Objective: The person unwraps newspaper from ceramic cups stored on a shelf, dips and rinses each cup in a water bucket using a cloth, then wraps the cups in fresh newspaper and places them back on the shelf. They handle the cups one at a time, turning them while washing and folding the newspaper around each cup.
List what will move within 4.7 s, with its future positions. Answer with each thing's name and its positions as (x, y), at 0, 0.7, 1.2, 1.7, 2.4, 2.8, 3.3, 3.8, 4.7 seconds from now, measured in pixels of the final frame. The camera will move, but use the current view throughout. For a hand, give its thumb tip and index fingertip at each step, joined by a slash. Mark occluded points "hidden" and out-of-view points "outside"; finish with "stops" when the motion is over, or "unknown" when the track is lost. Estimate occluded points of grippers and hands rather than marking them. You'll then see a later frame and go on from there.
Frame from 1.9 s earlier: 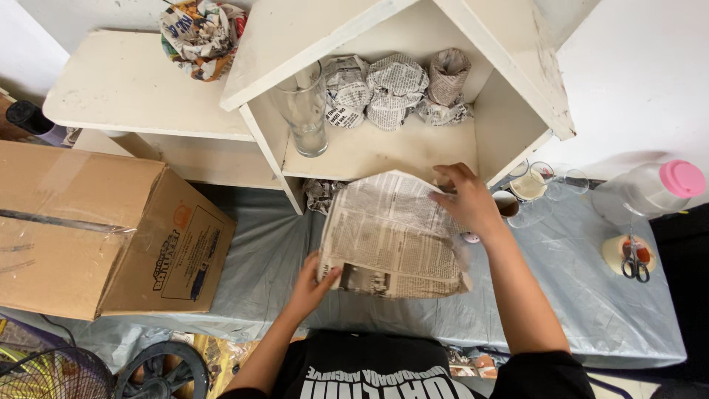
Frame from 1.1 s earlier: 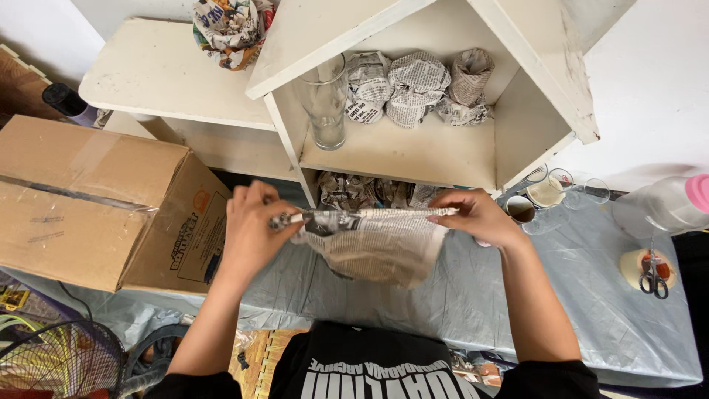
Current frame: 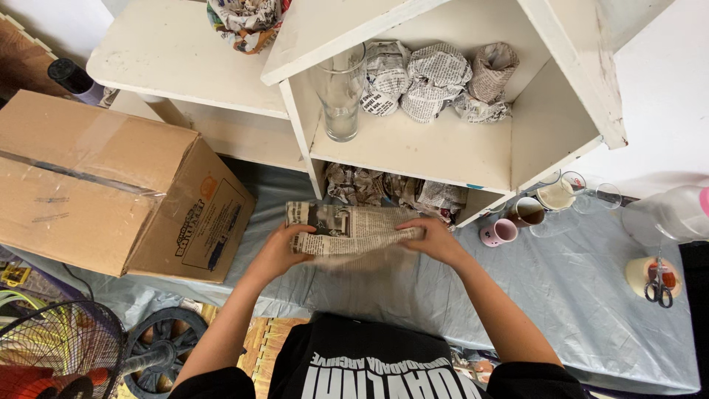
black-and-white newspaper sheet: (354, 231) (358, 224) (370, 254) (376, 245) (384, 239) (394, 232) (407, 222) (420, 213) (441, 207)
newspaper piece with colour photos: (492, 71) (492, 71) (492, 71) (492, 71) (492, 71) (492, 71) (492, 71) (492, 71) (525, 91)
left hand: (314, 257)/(315, 228) (321, 241)/(321, 238) (320, 275)/(324, 252) (372, 262)/(366, 261) (378, 231)/(355, 221) (443, 176)/(440, 167) (416, 221)/(422, 198) (415, 222)/(418, 201) (390, 214)/(397, 205)
right hand: (401, 246)/(397, 230) (421, 230)/(390, 230) (373, 250)/(372, 245) (395, 257)/(393, 240) (393, 249)/(415, 234) (429, 201)/(439, 184) (423, 188)/(430, 180) (422, 213)/(425, 201) (483, 110)/(506, 108)

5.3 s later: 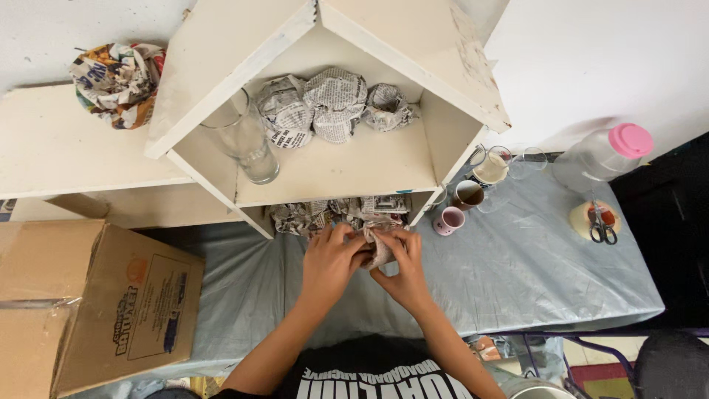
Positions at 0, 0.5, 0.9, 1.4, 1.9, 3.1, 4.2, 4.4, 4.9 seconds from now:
newspaper piece with colour photos: (376, 246) (397, 250) (406, 255) (388, 259) (389, 227) (383, 248) (359, 257) (359, 259) (366, 258)
small white ceramic cup: hidden hidden hidden hidden (367, 251) (430, 263) (481, 228) (483, 233) (480, 225)
left hand: (364, 256)/(361, 242) (368, 247)/(369, 243) (349, 262)/(364, 255) (380, 266)/(377, 252) (360, 246)/(359, 235) (343, 257)/(358, 253) (323, 262)/(335, 259) (325, 263)/(337, 261) (333, 262)/(343, 258)
right hand: (374, 268)/(378, 235) (386, 277)/(409, 238) (395, 279)/(416, 243) (406, 267)/(381, 264) (403, 264)/(392, 254) (426, 272)/(434, 257) (466, 232)/(476, 228) (467, 236)/(478, 232) (409, 269)/(418, 256)

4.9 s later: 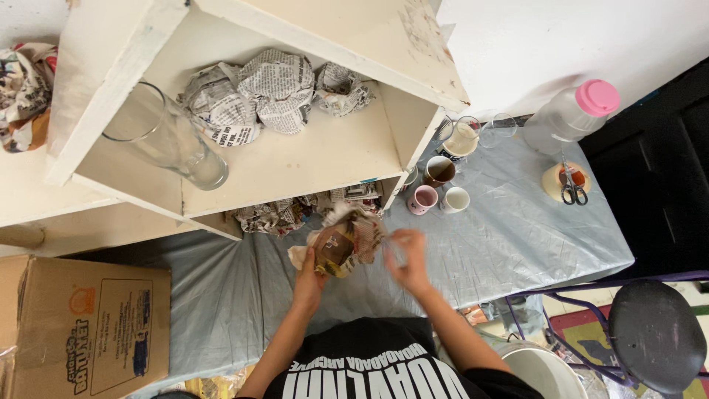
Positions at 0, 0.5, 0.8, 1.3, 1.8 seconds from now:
newspaper piece with colour photos: (338, 244) (330, 241) (322, 247) (311, 256) (310, 253)
left hand: (308, 250)/(319, 243) (292, 265)/(293, 259) (284, 279)/(282, 273) (328, 296)/(311, 268) (299, 274)/(295, 265)
right hand: (385, 249)/(392, 235) (368, 244)/(369, 238) (369, 247)/(368, 242) (342, 262)/(338, 251) (332, 269)/(323, 251)

